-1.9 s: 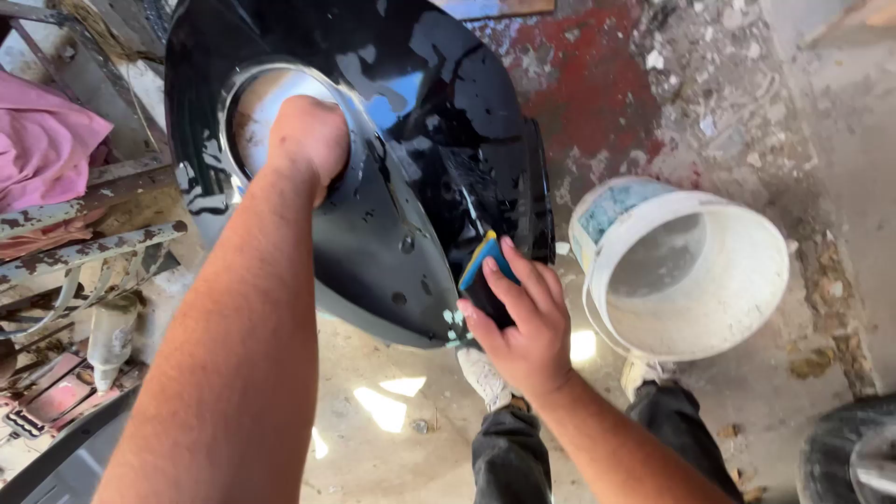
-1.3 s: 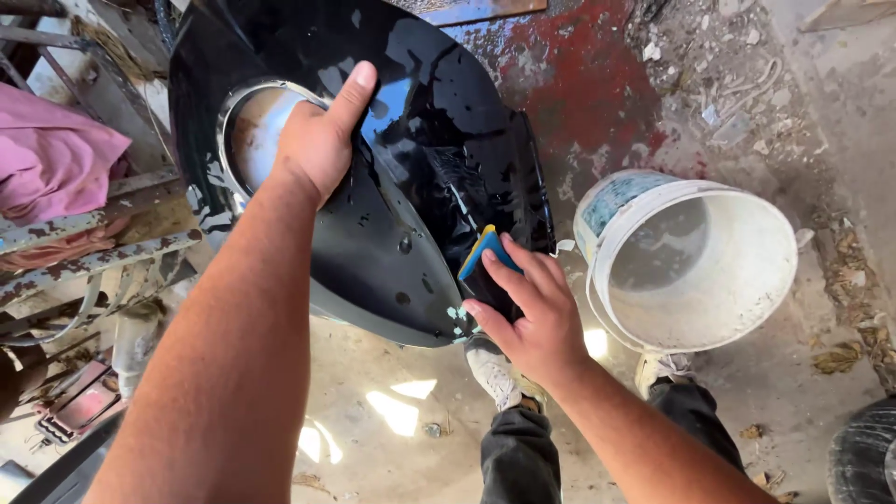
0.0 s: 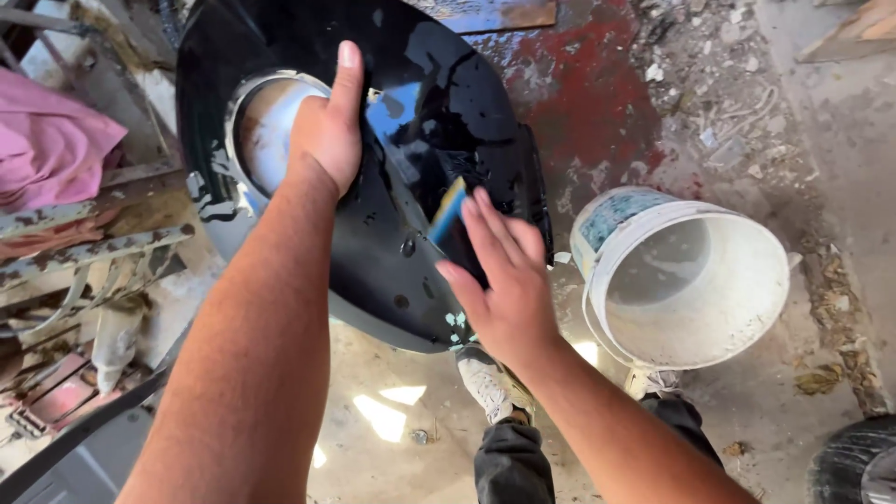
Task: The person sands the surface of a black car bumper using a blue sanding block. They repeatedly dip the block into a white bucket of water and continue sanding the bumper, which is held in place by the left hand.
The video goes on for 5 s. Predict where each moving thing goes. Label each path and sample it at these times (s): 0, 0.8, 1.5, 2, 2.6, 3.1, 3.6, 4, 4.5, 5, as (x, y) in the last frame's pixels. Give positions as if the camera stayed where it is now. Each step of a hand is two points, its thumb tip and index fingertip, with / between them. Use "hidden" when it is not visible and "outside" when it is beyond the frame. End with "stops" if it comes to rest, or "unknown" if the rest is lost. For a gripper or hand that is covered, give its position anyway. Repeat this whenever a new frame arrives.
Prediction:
blue sanding block with sandpaper: (456, 224) (519, 293) (486, 310) (491, 300) (478, 268) (454, 223) (470, 268) (446, 221) (442, 239) (446, 199)
right hand: (442, 266)/(465, 205) (509, 285)/(525, 255) (529, 309)/(495, 278) (495, 348)/(512, 313) (459, 306)/(485, 260) (432, 255)/(456, 201) (450, 304)/(471, 251) (425, 259)/(453, 209) (424, 279)/(450, 223) (423, 235)/(451, 181)

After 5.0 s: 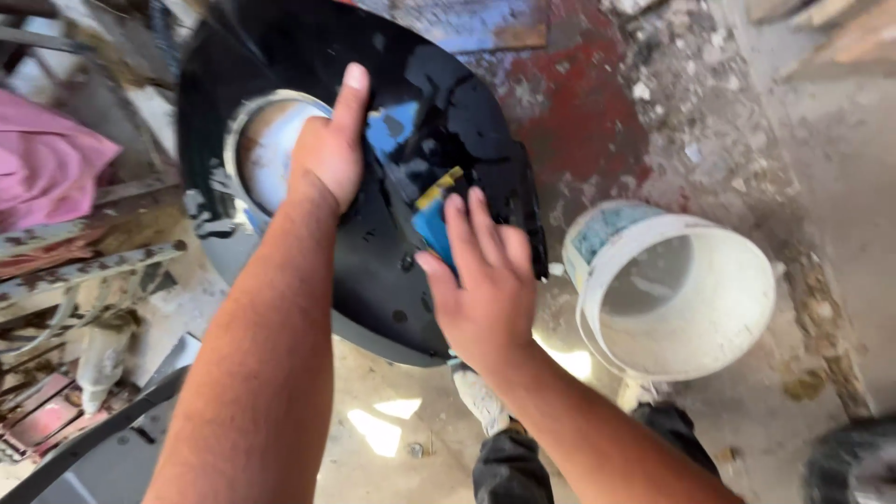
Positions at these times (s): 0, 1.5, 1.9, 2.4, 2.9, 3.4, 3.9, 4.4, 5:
blue sanding block with sandpaper: (445, 220) (459, 262) (425, 238) (455, 274) (441, 231) (459, 268) (627, 217) (608, 285) (432, 261)
left hand: (350, 77)/(363, 149) (348, 73)/(356, 151) (346, 83)/(354, 153) (350, 81)/(350, 159) (351, 83)/(353, 152) (340, 87)/(341, 161) (331, 84)/(344, 146) (326, 75)/(335, 130) (343, 77)/(352, 156)
right hand: (422, 255)/(451, 203) (437, 299)/(465, 247) (406, 270)/(437, 217) (437, 310)/(463, 255) (431, 273)/(449, 215) (446, 312)/(460, 255) (633, 245)/(631, 193) (591, 293)/(618, 268) (420, 302)/(441, 250)

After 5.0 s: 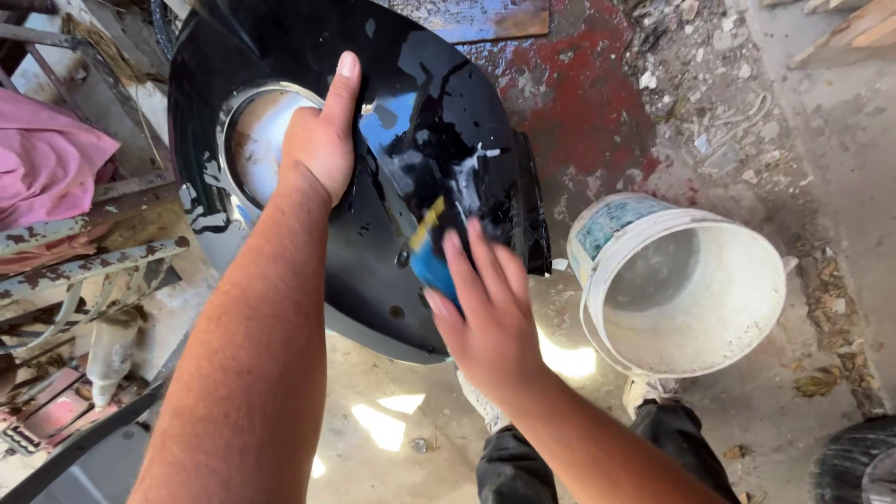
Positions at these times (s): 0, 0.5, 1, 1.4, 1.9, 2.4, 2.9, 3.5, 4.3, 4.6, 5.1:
blue sanding block with sandpaper: (440, 252) (467, 247) (448, 210) (452, 223) (462, 241) (438, 221) (427, 229) (438, 251) (435, 209) (433, 206) (469, 266)
right hand: (428, 294)/(448, 240) (450, 290)/(476, 236) (434, 253)/(459, 194) (436, 266)/(461, 211) (446, 284)/(472, 227) (428, 264)/(451, 206) (418, 269)/(441, 214) (426, 293)/(452, 233) (427, 252)/(450, 192) (424, 251)/(446, 190) (457, 308)/(477, 252)

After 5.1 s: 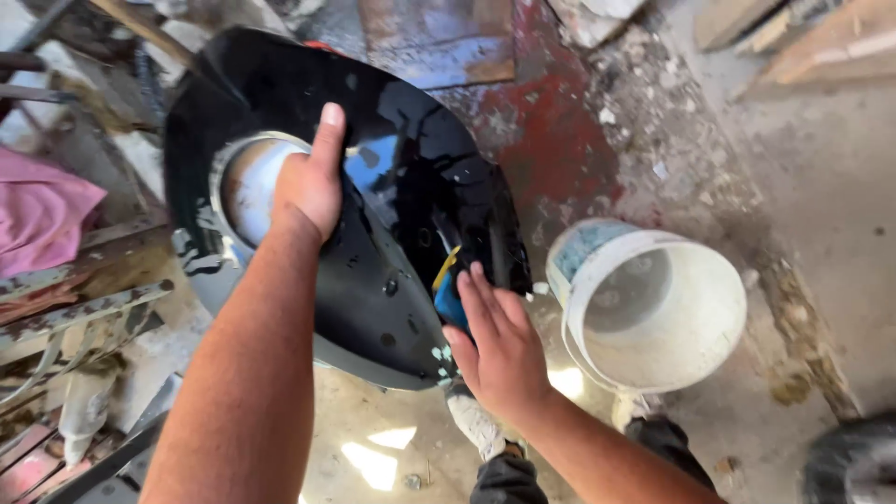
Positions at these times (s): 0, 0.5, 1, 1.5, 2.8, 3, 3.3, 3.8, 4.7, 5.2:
blue sanding block with sandpaper: (456, 291) (418, 237) (455, 271) (418, 243) (497, 278) (492, 261) (489, 215) (497, 223) (556, 271) (643, 286)
left hand: (327, 116)/(336, 181) (334, 113)/(344, 178) (333, 111)/(336, 177) (332, 114)/(343, 178) (311, 108)/(325, 158) (311, 109)/(325, 159) (312, 107)/(331, 166) (311, 106)/(331, 169) (315, 107)/(327, 160) (307, 105)/(323, 153)
right hand: (446, 331)/(463, 277) (408, 279)/(431, 225) (440, 312)/(463, 261) (409, 283)/(431, 228) (480, 311)/(490, 256) (481, 278)/(496, 240) (474, 233)/(500, 196) (471, 246)/(508, 200) (544, 309)/(573, 293) (640, 267)/(660, 272)

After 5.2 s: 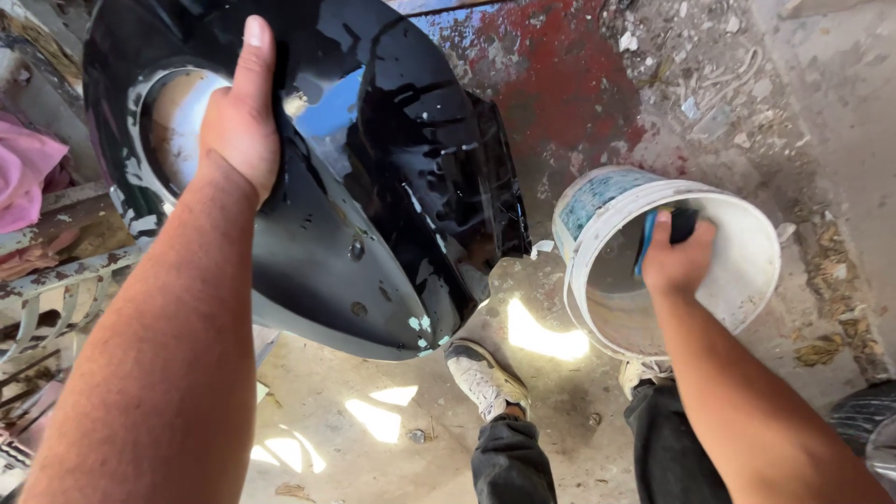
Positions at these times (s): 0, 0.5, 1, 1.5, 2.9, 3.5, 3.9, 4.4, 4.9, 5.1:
blue sanding block with sandpaper: (666, 238) (625, 258) (647, 271) (604, 280) (611, 289) (590, 302) (585, 303) stops
left hand: (247, 32)/(290, 96) (249, 42)/(282, 88) (253, 34)/(290, 80) (257, 25)/(291, 82) (257, 29)/(284, 76) (253, 23)/(281, 63) (254, 25)/(276, 65) (260, 22)/(281, 69) (252, 21)/(278, 63) (256, 19)/(276, 58)
right hand: (664, 217)/(687, 222) (634, 254)/(636, 239) (677, 250)/(627, 227) (597, 286)/(600, 244) (615, 279)/(605, 254) (574, 281)/(571, 278) (580, 316)/(564, 277) (589, 325)/(567, 280) (582, 320)/(572, 290) (585, 329)/(571, 282)

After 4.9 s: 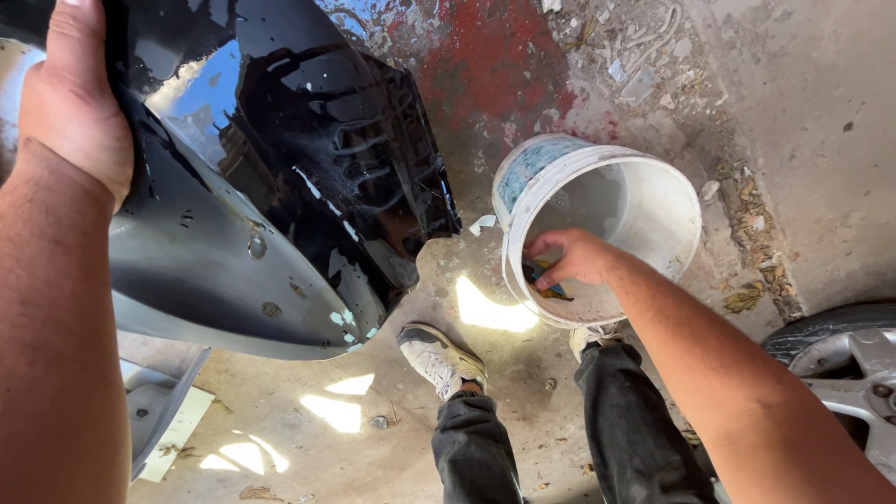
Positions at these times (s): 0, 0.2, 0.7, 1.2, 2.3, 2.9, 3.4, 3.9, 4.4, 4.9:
blue sanding block with sandpaper: (545, 274) (541, 274) (549, 268) (548, 270) (550, 265) (606, 201) (621, 242) (386, 248) (390, 267) (368, 252)
black car bumper: (199, 137) (198, 133) (201, 134) (205, 137) (208, 137) (239, 151) (228, 149) (232, 144) (233, 134) (239, 131)
left hand: outside/(146, 45) outside/(142, 38) outside/(150, 49) outside/(157, 53) (93, 4)/(164, 64) (99, 15)/(173, 71) (126, 6)/(206, 79) (136, 1)/(228, 98) (150, 1)/(221, 111) (162, 15)/(221, 121)
right hand: (544, 291)/(533, 261) (546, 301)/(529, 253) (555, 262)/(548, 265) (534, 271)/(535, 230) (537, 278)/(537, 267) (581, 215)/(608, 199) (621, 230)/(638, 205) (366, 276)/(379, 226) (370, 306)/(394, 233) (343, 295)/(373, 222)

